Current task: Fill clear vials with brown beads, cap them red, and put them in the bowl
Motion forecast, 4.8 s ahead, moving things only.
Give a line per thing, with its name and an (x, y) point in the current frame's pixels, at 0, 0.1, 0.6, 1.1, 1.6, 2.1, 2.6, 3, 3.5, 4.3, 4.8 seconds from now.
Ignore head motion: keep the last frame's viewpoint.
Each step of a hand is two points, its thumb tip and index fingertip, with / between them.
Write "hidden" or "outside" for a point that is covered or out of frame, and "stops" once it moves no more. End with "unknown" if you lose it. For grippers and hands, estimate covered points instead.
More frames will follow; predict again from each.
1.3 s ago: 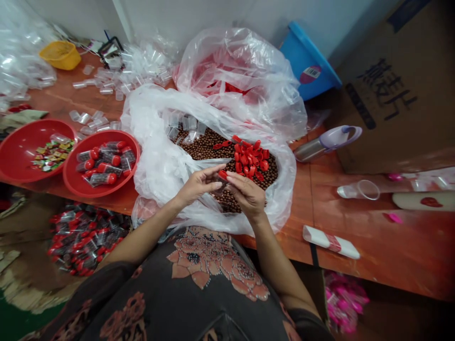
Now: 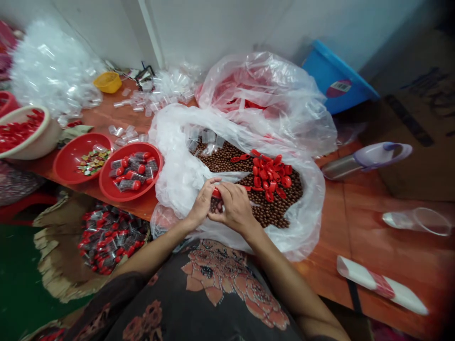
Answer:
red vial cap: (216, 193) (213, 189) (209, 187) hidden hidden hidden hidden hidden hidden hidden hidden
clear plastic vial: hidden hidden hidden hidden hidden (222, 161) (232, 155) (234, 154) (240, 179) (235, 191) (236, 190)
red vial cap: hidden hidden hidden hidden hidden hidden (267, 167) (255, 190) (261, 177) (248, 190) (247, 190)
left hand: (215, 179)/(221, 176) (211, 177)/(217, 174) (205, 175)/(213, 174) (186, 145)/(187, 140) (213, 146)/(211, 144) (223, 163)/(223, 158) (242, 158)/(237, 155) (243, 158)/(239, 153) (240, 185)/(242, 177) (241, 198)/(243, 189) (243, 200)/(248, 185)
right hand: (210, 204)/(214, 184) (208, 203)/(210, 183) (200, 203)/(209, 189) (210, 198)/(213, 175) (243, 187)/(239, 179) (244, 157)/(239, 156) (269, 169)/(271, 166) (256, 195)/(250, 187) (262, 183)/(259, 173) (254, 190)/(246, 187) (250, 190)/(247, 188)

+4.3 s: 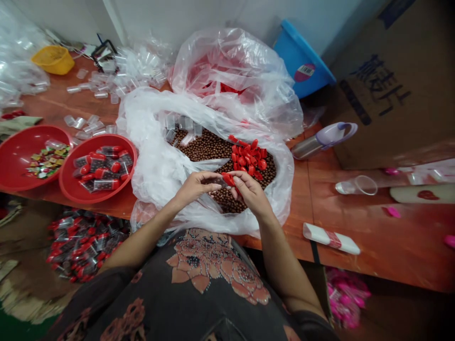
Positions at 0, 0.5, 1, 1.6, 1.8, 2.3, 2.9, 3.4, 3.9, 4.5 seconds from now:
clear plastic vial: (216, 181) (217, 180) (212, 179) (208, 189) (209, 189) (205, 192) (95, 127) hidden hidden hidden
red vial cap: (228, 178) (228, 179) (223, 177) (211, 180) (211, 178) (206, 182) hidden hidden hidden hidden
clear plastic vial: hidden hidden hidden hidden hidden hidden hidden hidden (199, 154) (221, 146)
left hand: (222, 186)/(224, 178) (224, 188)/(228, 173) (223, 184)/(224, 173) (209, 166)/(215, 180) (210, 169)/(210, 184) (208, 169)/(215, 172) (112, 119)/(114, 125) (175, 138)/(177, 140) (201, 155)/(206, 150) (228, 152)/(227, 144)
right hand: (233, 177)/(226, 175) (230, 178)/(227, 177) (233, 176)/(238, 173) (206, 193)/(209, 169) (203, 194)/(211, 171) (198, 197)/(205, 180) (206, 184)/(206, 167) (234, 172)/(229, 166) (243, 167)/(238, 161) (250, 166)/(243, 160)

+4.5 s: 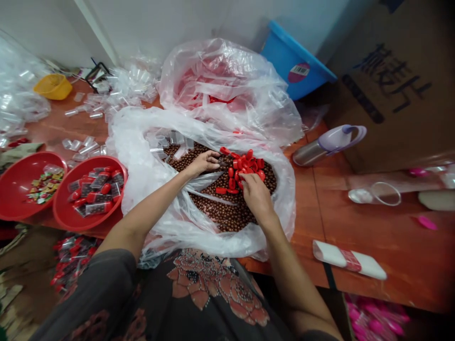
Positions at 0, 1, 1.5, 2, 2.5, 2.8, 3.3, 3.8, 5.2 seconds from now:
red plastic bowl: (90, 193) (90, 193) (90, 193) (90, 193) (90, 193) (90, 193) (90, 193) (90, 193) (102, 192)
clear plastic vial: (213, 160) (200, 184) (195, 193) (201, 200) (199, 200) (201, 198) (203, 201) (196, 205) hidden
red vial cap: hidden (230, 186) (213, 185) (214, 194) (209, 192) (208, 191) (205, 190) (197, 193) hidden
left hand: (221, 167)/(220, 157) (201, 187)/(201, 175) (197, 199)/(201, 185) (203, 208)/(210, 195) (202, 206)/(210, 193) (203, 204)/(211, 192) (197, 183)/(212, 188) (196, 185)/(204, 177) (64, 209)/(34, 207)
right hand: (244, 181)/(236, 174) (226, 191)/(223, 185) (215, 191)/(214, 186) (212, 200)/(220, 191) (212, 199)/(211, 190) (206, 203)/(206, 188) (198, 209)/(203, 184) (210, 194)/(210, 180) (184, 223)/(176, 202)

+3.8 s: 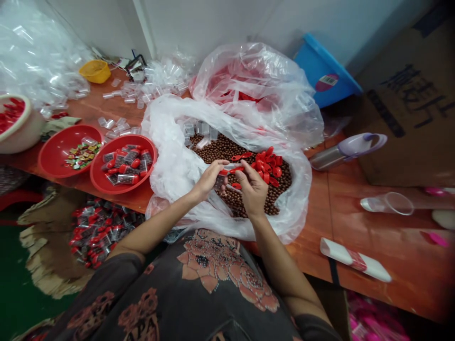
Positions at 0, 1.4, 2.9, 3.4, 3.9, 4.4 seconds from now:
red plastic bowl: (124, 164) (130, 166) outside (124, 161) stops
left hand: (224, 165)/(230, 161) (101, 172)/(77, 166) outside (119, 182)/(111, 173) (113, 154)/(97, 135) (215, 134)/(214, 135)
right hand: (237, 174)/(238, 162) (207, 198)/(205, 178) (219, 206)/(214, 194) (250, 177)/(244, 170) (246, 159)/(238, 152) (236, 172)/(232, 173)

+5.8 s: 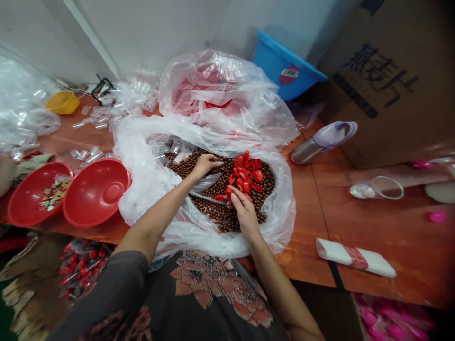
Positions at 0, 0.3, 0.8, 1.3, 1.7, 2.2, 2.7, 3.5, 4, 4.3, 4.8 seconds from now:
clear plastic vial: (215, 161) (214, 159) (215, 167) (218, 183) (213, 191) (212, 191) (209, 194) (210, 204) (193, 205) (98, 184) (111, 188)
red vial cap: (229, 190) (230, 191) (236, 182) (227, 174) (228, 179) (218, 186) (212, 190) (211, 193) (191, 195) (162, 190) (115, 181)
left hand: (224, 164)/(219, 164) (221, 163)/(219, 156) (217, 171)/(217, 162) (214, 194)/(219, 183) (211, 201)/(216, 189) (209, 201)/(215, 187) (209, 200)/(213, 182) (199, 185)/(214, 188) (179, 189)/(190, 183) (78, 170)/(93, 167) (174, 149)/(176, 150)
right hand: (232, 194)/(228, 186) (229, 195)/(229, 184) (234, 188)/(235, 178) (225, 180)/(224, 166) (223, 188)/(220, 172) (216, 195)/(210, 179) (213, 201)/(208, 184) (199, 212)/(202, 189) (176, 217)/(185, 196) (185, 209)/(184, 185) (212, 186)/(206, 181)

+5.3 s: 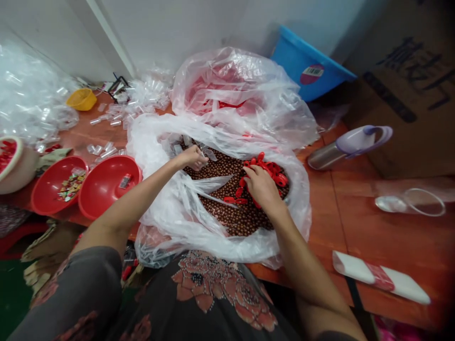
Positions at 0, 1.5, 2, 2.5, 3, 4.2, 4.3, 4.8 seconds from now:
clear plastic vial: (201, 161) (221, 167) (215, 174) (211, 174) (214, 182) (224, 195) (222, 195) (222, 200)
red vial cap: hidden hidden (243, 177) (239, 171) (232, 168) (231, 189) (228, 190) (229, 193)
clear plastic vial: hidden (224, 158) (220, 164) (210, 164) stops
left hand: (209, 160)/(205, 156) (221, 166)/(220, 164) (219, 176)/(220, 168) (214, 176)/(215, 171) (213, 185)/(215, 178) (224, 201)/(227, 192) (225, 202)/(229, 193) (228, 206)/(233, 196)
right hand: (247, 177)/(243, 168) (236, 193)/(236, 189) (241, 183)/(245, 170) (232, 172)/(232, 170) (218, 168)/(217, 168) (231, 195)/(232, 181) (229, 196)/(229, 183) (232, 201)/(226, 190)

